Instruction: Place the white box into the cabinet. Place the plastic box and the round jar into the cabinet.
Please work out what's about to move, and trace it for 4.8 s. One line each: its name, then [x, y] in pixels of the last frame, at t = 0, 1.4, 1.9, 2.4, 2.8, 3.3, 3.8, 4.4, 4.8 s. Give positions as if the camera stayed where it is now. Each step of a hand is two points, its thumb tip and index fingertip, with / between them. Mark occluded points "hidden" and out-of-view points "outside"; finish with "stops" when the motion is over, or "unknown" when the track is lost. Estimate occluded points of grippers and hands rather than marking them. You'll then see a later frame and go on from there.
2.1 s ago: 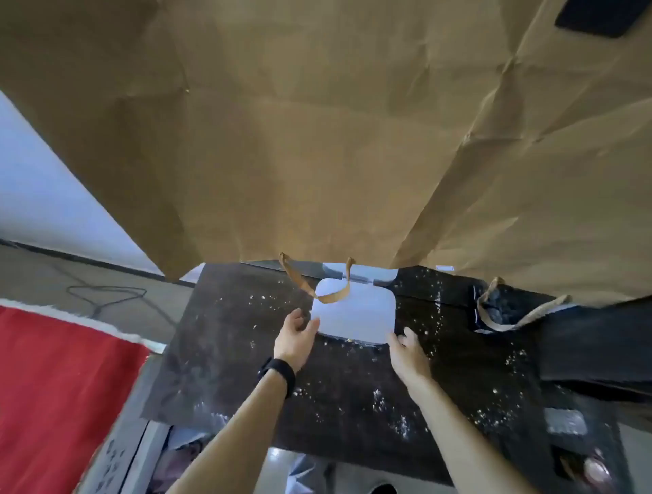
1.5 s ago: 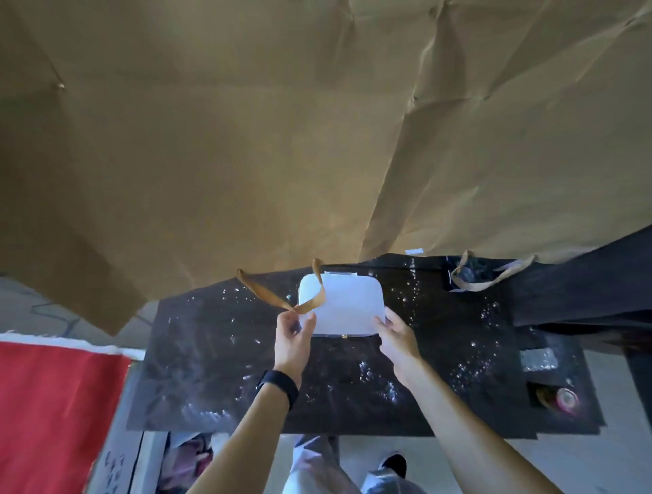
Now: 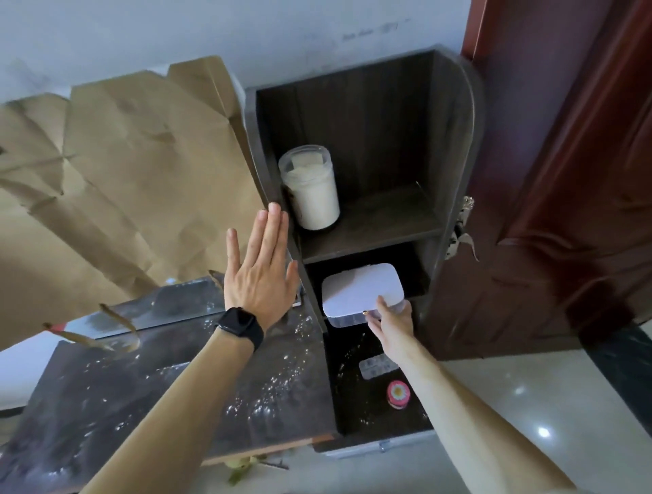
white rounded box: [362, 292] [365, 275] stops
small clear plastic box: [378, 366] [378, 366] [378, 366] [381, 362] [359, 352] [332, 294] [327, 285] stops
round jar with pink lid: [398, 393] [398, 393] [398, 393] [399, 390] [408, 363] [374, 286] [353, 275] stops
left hand: [290, 261]/[277, 213] [343, 374]/[334, 333] [375, 385]/[372, 358] [380, 379]/[366, 368] [363, 376]/[349, 360] [348, 310]/[329, 312] [336, 302]/[337, 304] [330, 296]/[334, 300] [324, 322]/[323, 329]
right hand: [375, 298]/[388, 298] [392, 358]/[395, 362] [393, 406]/[411, 378] [388, 394]/[405, 379] [391, 367]/[414, 353] [366, 296]/[380, 271] [346, 287]/[360, 267] [351, 294]/[361, 272] [366, 315]/[369, 291]

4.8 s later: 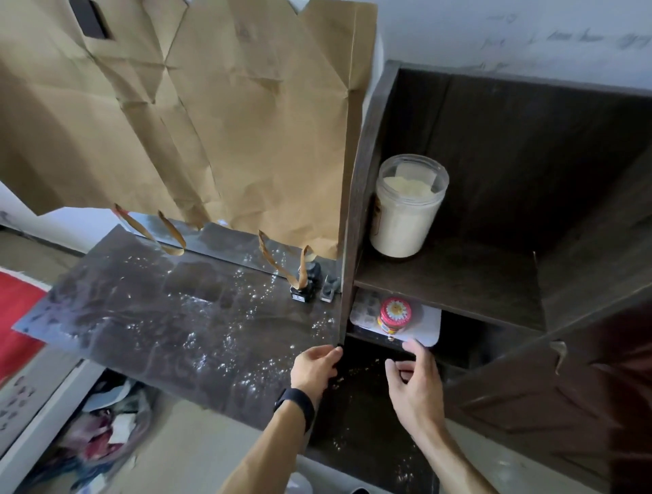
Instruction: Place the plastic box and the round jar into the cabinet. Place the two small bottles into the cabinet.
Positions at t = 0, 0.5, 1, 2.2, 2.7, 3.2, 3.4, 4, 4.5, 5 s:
small dark bottle with label: [302, 290] [302, 290] [296, 289] [380, 394] [441, 360] [440, 347] [443, 348] [455, 329] stops
small clear bottle with black cap: [328, 289] [328, 289] hidden [443, 465] outside outside outside outside [477, 426] [446, 353]
left hand: [342, 346]/[337, 349] [283, 325]/[268, 309] [305, 287]/[291, 289] [405, 404]/[386, 400] [467, 366]/[454, 372] [467, 362]/[435, 372] [454, 376]/[452, 372] [463, 344]/[469, 340] [444, 382]/[451, 364] [400, 329]/[405, 274]
right hand: [388, 365]/[404, 341] [299, 359]/[309, 339] [310, 298]/[330, 293] [434, 467]/[438, 457] outside/[525, 493] outside outside/[522, 484] outside/[535, 487] [467, 423]/[477, 419] [440, 352]/[458, 361]

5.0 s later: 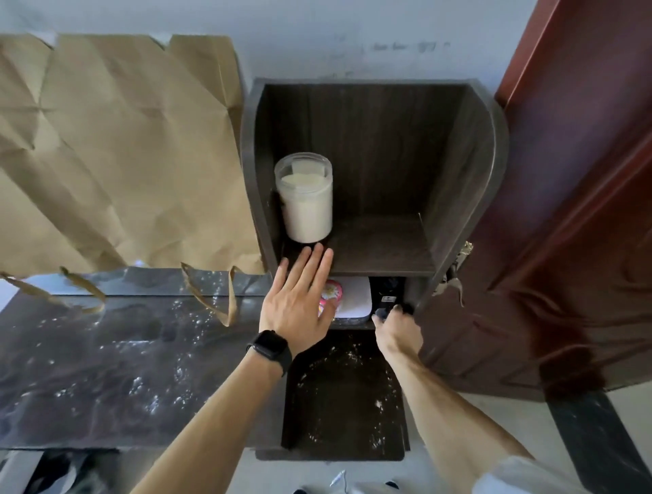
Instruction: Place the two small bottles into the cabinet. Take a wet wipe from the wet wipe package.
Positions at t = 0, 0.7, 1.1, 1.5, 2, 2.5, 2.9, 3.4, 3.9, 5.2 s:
small clear bottle with black cap: [382, 314] [382, 311] [386, 304] [386, 302] [380, 300] [380, 300] hidden hidden hidden hidden
left hand: [330, 300]/[323, 251] [325, 303]/[321, 248] [324, 305]/[321, 249] [326, 308]/[322, 251] [327, 338]/[332, 290] outside unknown
right hand: [376, 314]/[393, 317] [371, 346]/[377, 310] [373, 333]/[382, 302] [374, 331]/[381, 299] [407, 371]/[406, 352] outside unknown

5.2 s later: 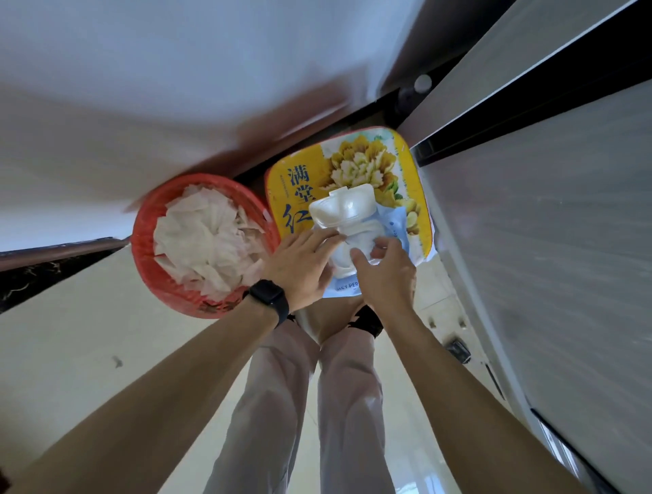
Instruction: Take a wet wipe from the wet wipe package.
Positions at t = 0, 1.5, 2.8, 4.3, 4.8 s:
blue wet wipe package: [359, 250] [372, 278] [343, 255] hidden hidden
white wet wipe: [365, 244] [415, 369] [244, 324] hidden hidden
left hand: [327, 270]/[338, 238] [430, 371]/[436, 340] [227, 332]/[227, 318] unknown
right hand: [355, 248]/[373, 244] [420, 363]/[427, 325] [361, 230]/[340, 179] unknown

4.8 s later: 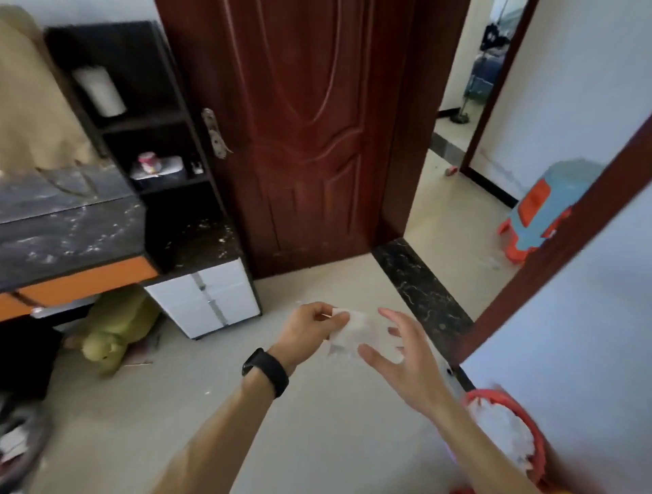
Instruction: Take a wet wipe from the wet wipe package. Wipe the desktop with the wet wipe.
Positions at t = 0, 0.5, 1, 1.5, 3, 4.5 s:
white wet wipe: [359, 332] [4, 352] outside outside outside outside
left hand: [348, 317]/[343, 324] [14, 362]/[21, 340] outside outside outside outside
right hand: [362, 348]/[376, 313] [9, 340]/[0, 370] outside outside outside outside

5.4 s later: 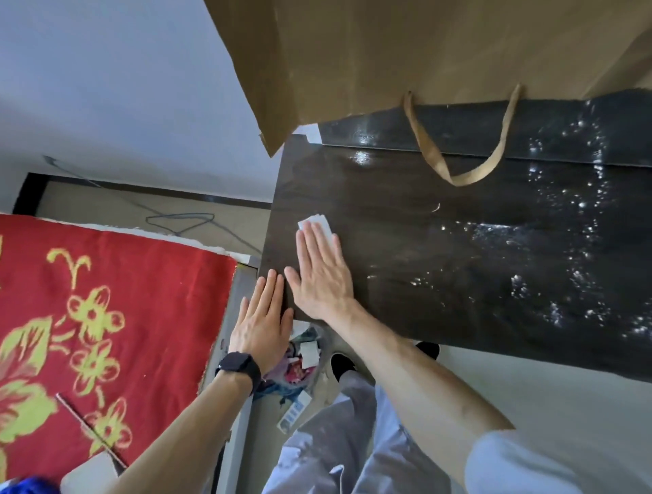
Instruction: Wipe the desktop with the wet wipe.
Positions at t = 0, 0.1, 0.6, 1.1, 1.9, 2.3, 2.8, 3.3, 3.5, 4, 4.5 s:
white wet wipe: [316, 230] [325, 251] [328, 278] [268, 261] [351, 243] [387, 241] [321, 276] [450, 270] [302, 277] [417, 288] [456, 280]
left hand: [288, 308]/[277, 275] [284, 316]/[271, 284] [284, 317]/[273, 284] [249, 337]/[249, 292] [307, 298]/[294, 266] [302, 297]/[293, 266] [274, 329]/[260, 299] [285, 332]/[275, 299] [273, 347]/[270, 305] [316, 333]/[311, 297] [338, 339]/[325, 299]
right hand: [291, 267]/[308, 231] [303, 288]/[317, 251] [310, 312]/[318, 276] [260, 299]/[257, 265] [340, 277]/[344, 241] [354, 268]/[383, 238] [307, 315]/[316, 275] [410, 284]/[444, 265] [283, 313]/[292, 278] [387, 312]/[413, 284] [422, 301]/[451, 274]

